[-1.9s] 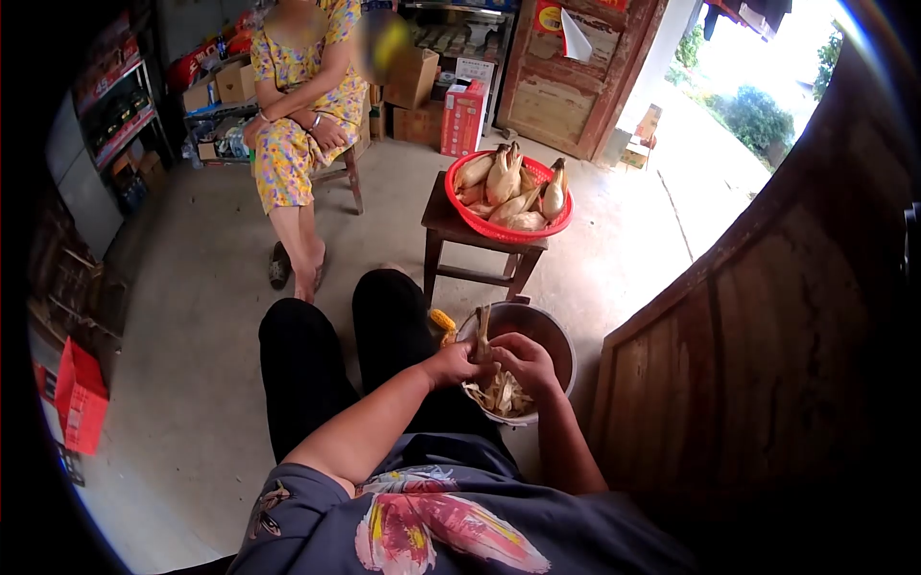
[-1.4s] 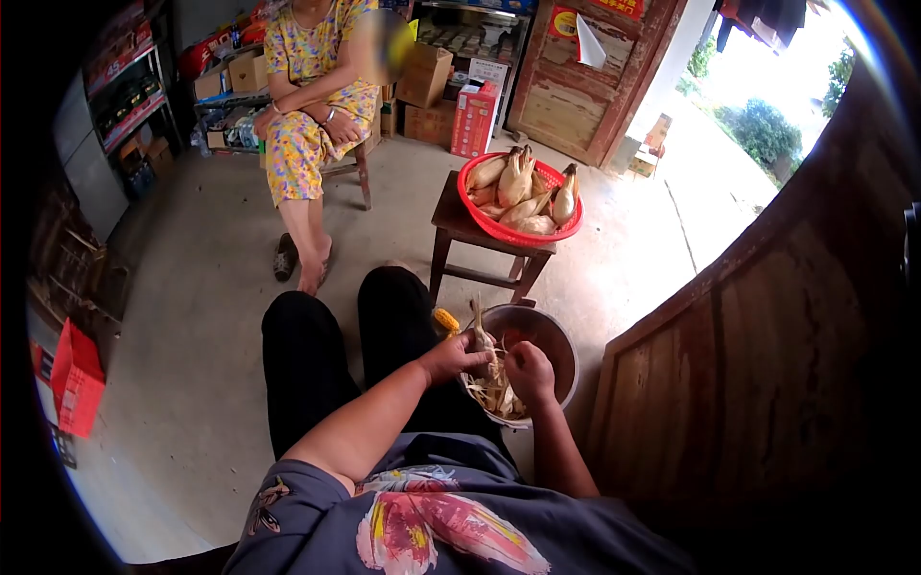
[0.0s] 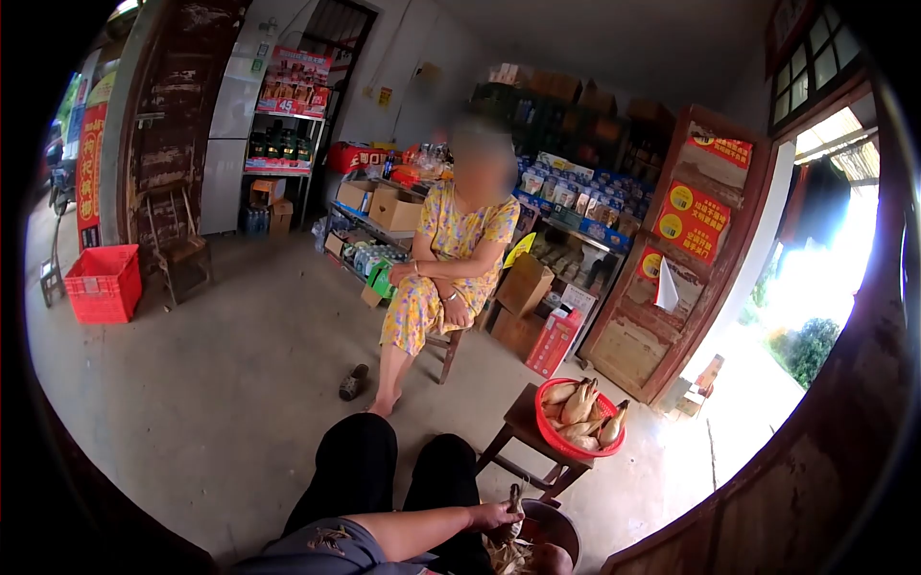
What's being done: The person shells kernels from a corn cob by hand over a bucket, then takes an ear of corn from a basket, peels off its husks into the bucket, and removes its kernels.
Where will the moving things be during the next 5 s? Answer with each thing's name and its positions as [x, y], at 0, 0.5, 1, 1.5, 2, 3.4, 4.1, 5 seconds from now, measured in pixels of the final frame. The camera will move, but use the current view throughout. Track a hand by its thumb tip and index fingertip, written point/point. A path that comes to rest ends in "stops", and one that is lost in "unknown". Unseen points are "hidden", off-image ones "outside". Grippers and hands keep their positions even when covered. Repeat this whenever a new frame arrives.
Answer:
left hand: [525, 515]/[523, 514] [526, 529]/[522, 518] [522, 517]/[522, 510] [518, 519]/[524, 506] [515, 535]/[528, 519] [516, 541]/[523, 531] [514, 538]/[521, 517] [523, 535]/[523, 519]
right hand: [538, 549]/[538, 549] [518, 537]/[523, 526] [540, 540]/[543, 534] [517, 538]/[519, 529] [535, 529]/[533, 524] [508, 542]/[516, 541] [516, 525]/[516, 536] [539, 531]/[534, 535]

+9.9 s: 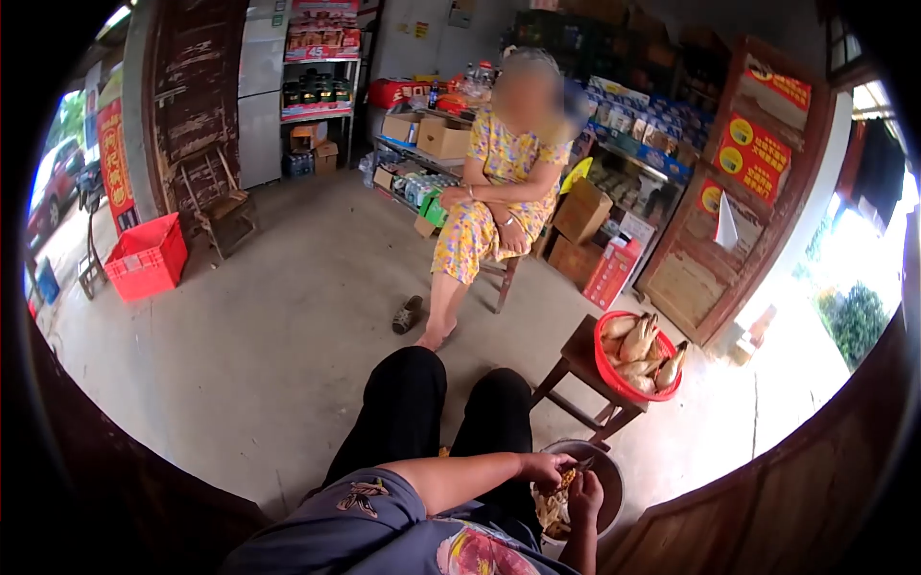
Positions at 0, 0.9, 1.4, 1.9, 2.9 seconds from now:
left hand: [556, 486]/[579, 467] [561, 464]/[574, 453] stops
right hand: [578, 474]/[576, 479] [577, 515]/[577, 520] [583, 476]/[573, 478] [583, 460]/[581, 469] [576, 462]/[567, 471]

